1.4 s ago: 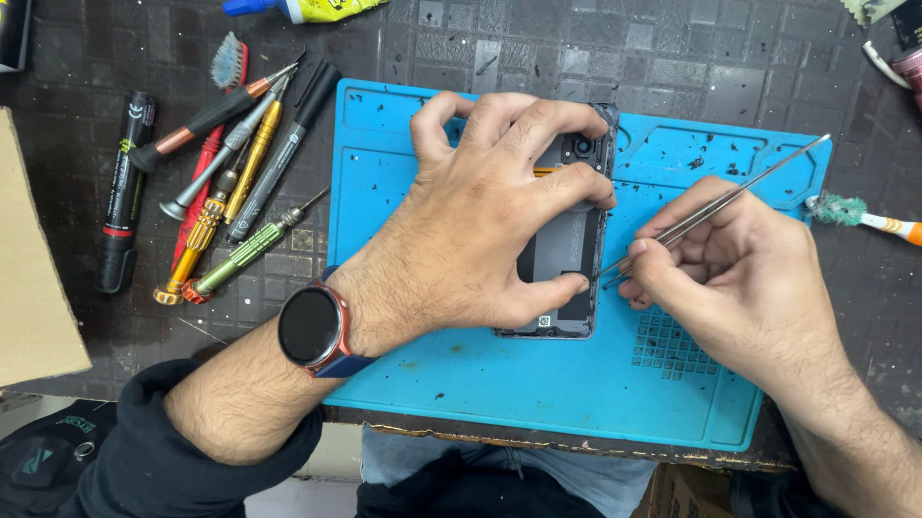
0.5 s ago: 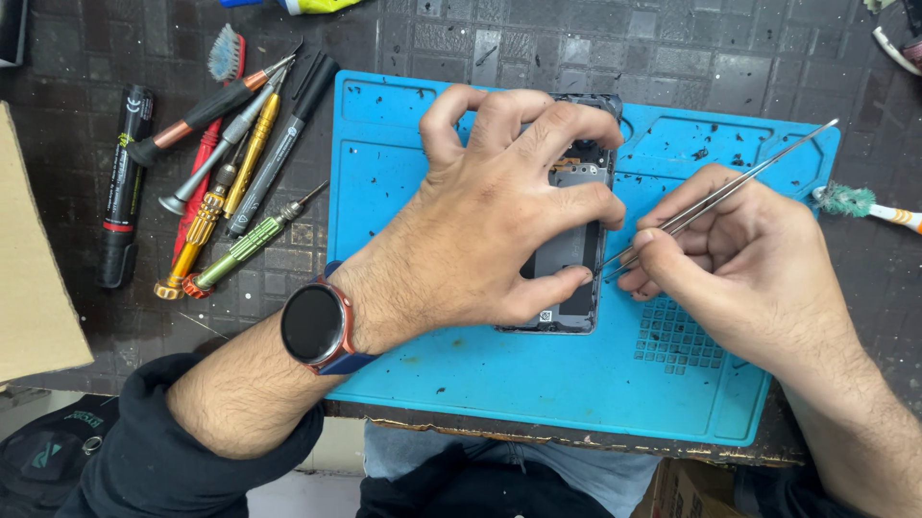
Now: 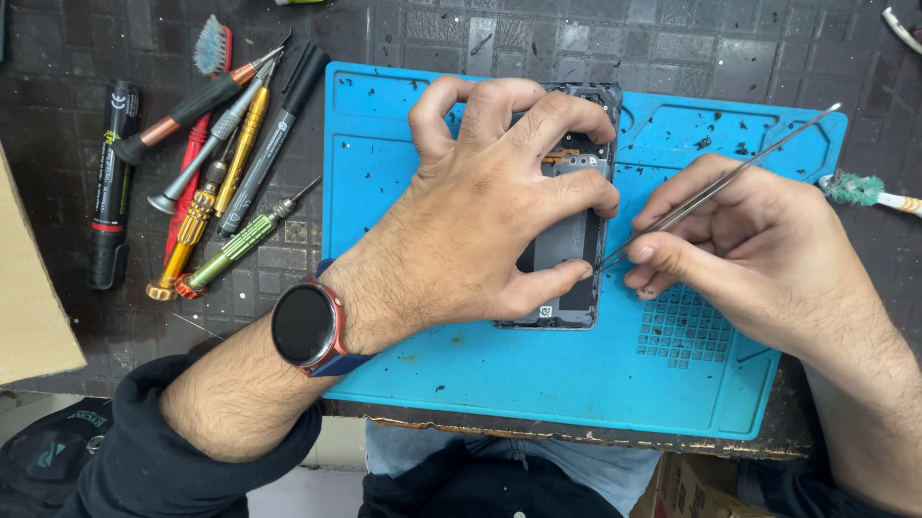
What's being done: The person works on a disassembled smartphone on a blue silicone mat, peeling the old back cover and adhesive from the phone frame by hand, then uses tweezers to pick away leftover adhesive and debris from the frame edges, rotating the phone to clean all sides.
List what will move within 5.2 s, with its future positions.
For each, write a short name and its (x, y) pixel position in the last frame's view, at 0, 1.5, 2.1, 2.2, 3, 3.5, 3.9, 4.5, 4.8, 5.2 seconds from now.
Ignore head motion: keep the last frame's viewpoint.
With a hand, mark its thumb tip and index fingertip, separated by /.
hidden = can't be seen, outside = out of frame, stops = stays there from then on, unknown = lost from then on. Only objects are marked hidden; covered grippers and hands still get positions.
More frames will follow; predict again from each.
dark gray smartphone back cover: (558, 206) (546, 206) (550, 206) (551, 205) (554, 204) (554, 204) (508, 218) (510, 223) stops
long metal tweezers: (717, 187) (718, 191) (724, 181) (735, 159) (758, 143) (722, 189) (719, 193) (714, 201) (708, 198) (705, 196)
left hand: (575, 275)/(594, 219) (592, 287)/(577, 267) (593, 269)/(572, 238) (595, 264)/(575, 235) outside (578, 251)/(642, 99) (547, 233)/(522, 76) (539, 229)/(503, 104) stops
right hand: (648, 246)/(650, 221) (638, 239)/(636, 242) (669, 212)/(653, 217) (691, 193)/(668, 201) (718, 171)/(692, 184) (655, 260)/(655, 240) (650, 251)/(648, 239) (643, 238)/(641, 241) (640, 236)/(639, 243) (637, 243)/(639, 248)

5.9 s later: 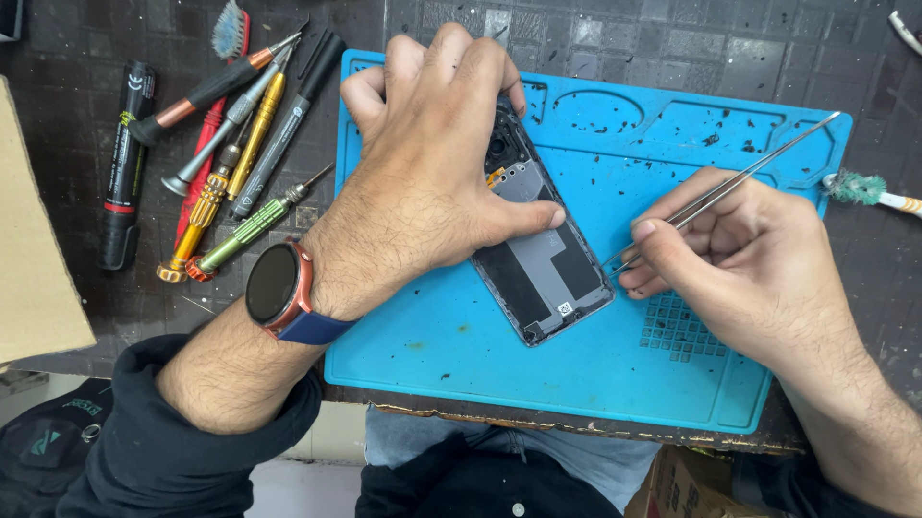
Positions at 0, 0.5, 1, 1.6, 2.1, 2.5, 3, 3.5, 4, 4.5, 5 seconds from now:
long metal tweezers: (722, 191) (720, 192) (716, 196) (715, 188) (717, 198) (724, 205) (744, 169) (781, 156) (778, 173) (785, 150) (785, 142)
left hand: (550, 222)/(516, 101) (549, 225)/(515, 102) (549, 226)/(514, 105) (547, 225)/(511, 103) (547, 222)/(512, 100) (546, 222)/(514, 100) (548, 223)/(515, 103) (565, 229)/(601, 156) (604, 254)/(592, 252) (504, 92)/(473, 108) (529, 339)/(605, 238)
right hand: (648, 226)/(650, 234) (645, 229)/(648, 234) (642, 242)/(645, 244) (642, 248)/(644, 244) (640, 267)/(637, 251) (637, 272)/(640, 265) (664, 227)/(660, 223) (692, 204)/(694, 201) (681, 218)/(687, 210) (698, 183)/(699, 177) (702, 176)/(700, 166)

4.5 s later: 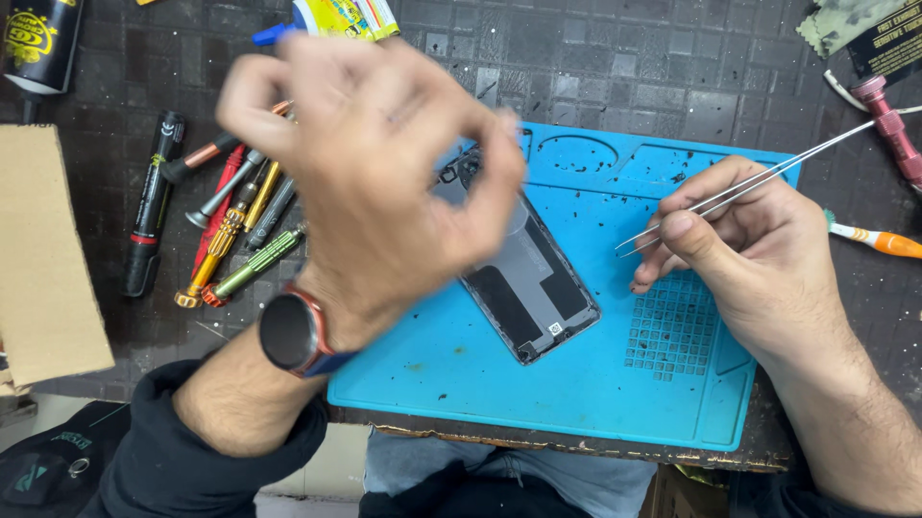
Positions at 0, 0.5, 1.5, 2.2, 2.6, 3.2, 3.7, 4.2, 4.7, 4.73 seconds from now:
dark gray smartphone back cover: (503, 249) (503, 252) (512, 228) (519, 227) (522, 228) (506, 269) (501, 267) (497, 259) stops
long metal tweezers: (745, 187) (744, 180) (615, 350) (494, 416) (499, 417) (771, 239) (775, 151) (708, 194) (721, 197) (721, 197)
left hand: (492, 140)/(465, 154) (520, 362)/(587, 266) (591, 233)/(590, 165) (605, 230)/(604, 165) (607, 235)/(603, 165) (578, 260)/(565, 210) (565, 246)/(573, 199) (563, 316)/(576, 204) (563, 312)/(569, 210) (563, 312)/(568, 211)
right hand: (671, 216)/(672, 211) (674, 210)/(673, 201) (587, 378)/(521, 324) (502, 441)/(434, 351) (505, 437)/(439, 349) (773, 244)/(715, 218) (705, 192)/(714, 171) (652, 232)/(660, 219) (651, 222)/(669, 219) (650, 222)/(668, 220)

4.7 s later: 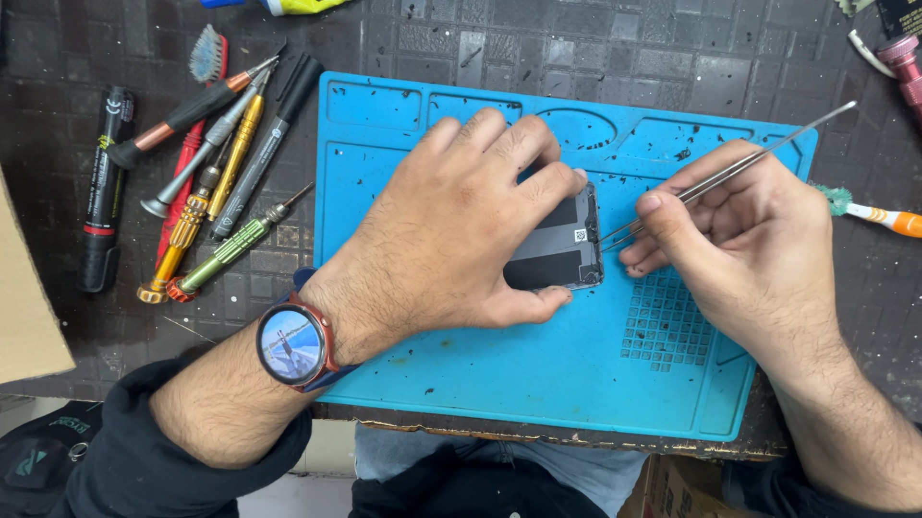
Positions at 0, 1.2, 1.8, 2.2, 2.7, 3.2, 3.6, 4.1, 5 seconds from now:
long metal tweezers: (729, 173) (746, 175) (732, 177) (737, 177) (743, 181) (719, 193) (725, 185) (708, 190) (703, 196)
right hand: (651, 200)/(670, 198) (662, 194)/(686, 193) (650, 210)/(669, 211) (655, 201)/(674, 202) (657, 204)/(677, 206) (647, 227)/(665, 232) (650, 215)/(662, 222) (641, 229)/(660, 233) (637, 236)/(652, 234)

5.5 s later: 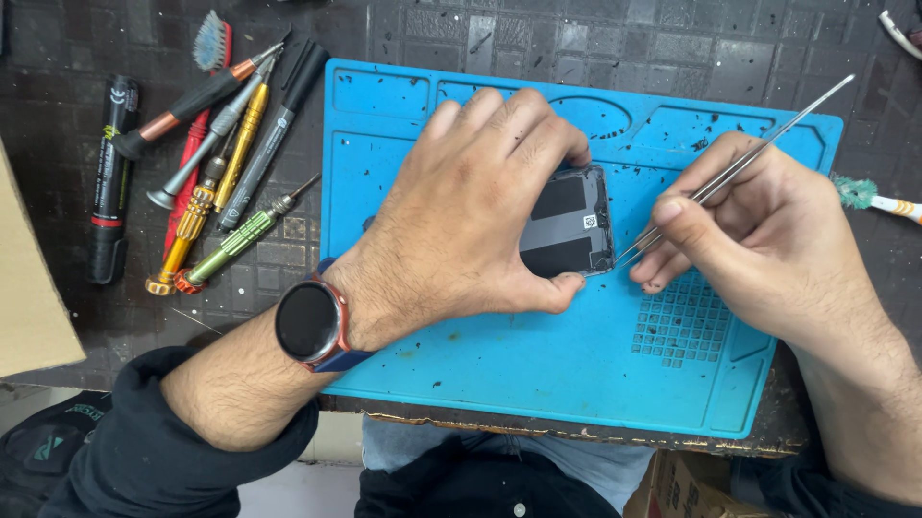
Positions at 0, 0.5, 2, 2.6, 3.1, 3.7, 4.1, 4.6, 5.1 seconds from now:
long metal tweezers: (735, 168) (761, 154) (754, 176) (761, 163) (765, 157) (767, 144) (743, 160) (741, 161) (732, 168)
left hand: (568, 278)/(573, 162) (571, 283)/(611, 225) (575, 273)/(605, 227) (599, 271)/(607, 241) (613, 258)/(607, 243) (607, 246)/(596, 220) (596, 225)/(589, 205) (602, 231)/(581, 215) (609, 233)/(581, 211)
right hand: (667, 205)/(677, 202) (692, 180)/(697, 184) (670, 221)/(682, 213) (680, 203)/(693, 194) (687, 191)/(698, 186) (703, 171)/(706, 168) (675, 202)/(684, 192) (671, 200)/(687, 192) (658, 210)/(674, 207)

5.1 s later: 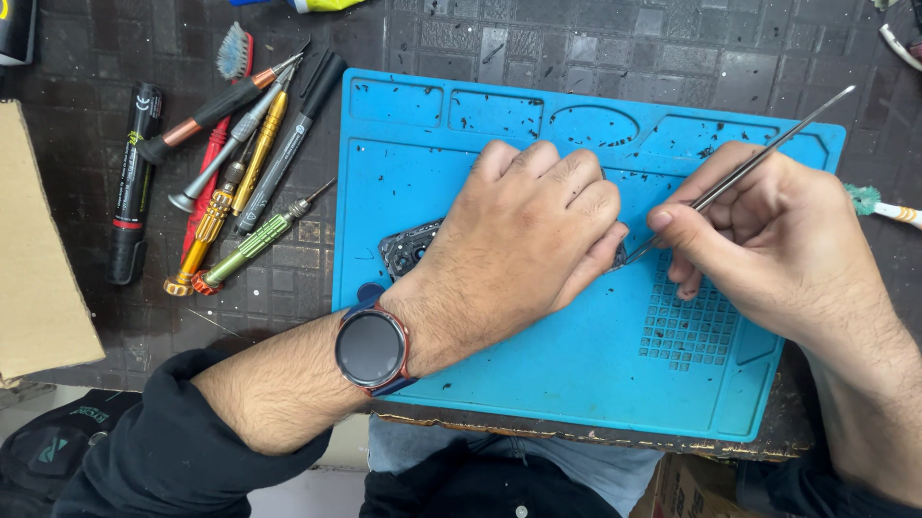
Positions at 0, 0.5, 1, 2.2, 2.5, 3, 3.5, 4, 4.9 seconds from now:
dark gray smartphone back cover: (501, 252) (501, 252) (510, 246) (510, 246) (510, 246) (506, 263) (563, 253) stops
long metal tweezers: (736, 176) (753, 167) (768, 165) (829, 140) (825, 133) (829, 132) (830, 132) (739, 183) (716, 200)
left hand: (616, 238)/(588, 217) (615, 264)/(595, 228) (622, 264)/(584, 258) (408, 3)/outside (583, 218)/(563, 92) (584, 265)/(545, 184) (551, 169)/(541, 81) (576, 216)/(579, 120) (577, 208)/(585, 119)
right hand: (664, 216)/(679, 214) (687, 198)/(695, 204) (692, 205)/(698, 190) (759, 153)/(763, 154) (785, 132)/(774, 141) (764, 143)/(755, 150) (810, 122)/(788, 130) (673, 215)/(680, 206) (651, 237)/(659, 232)

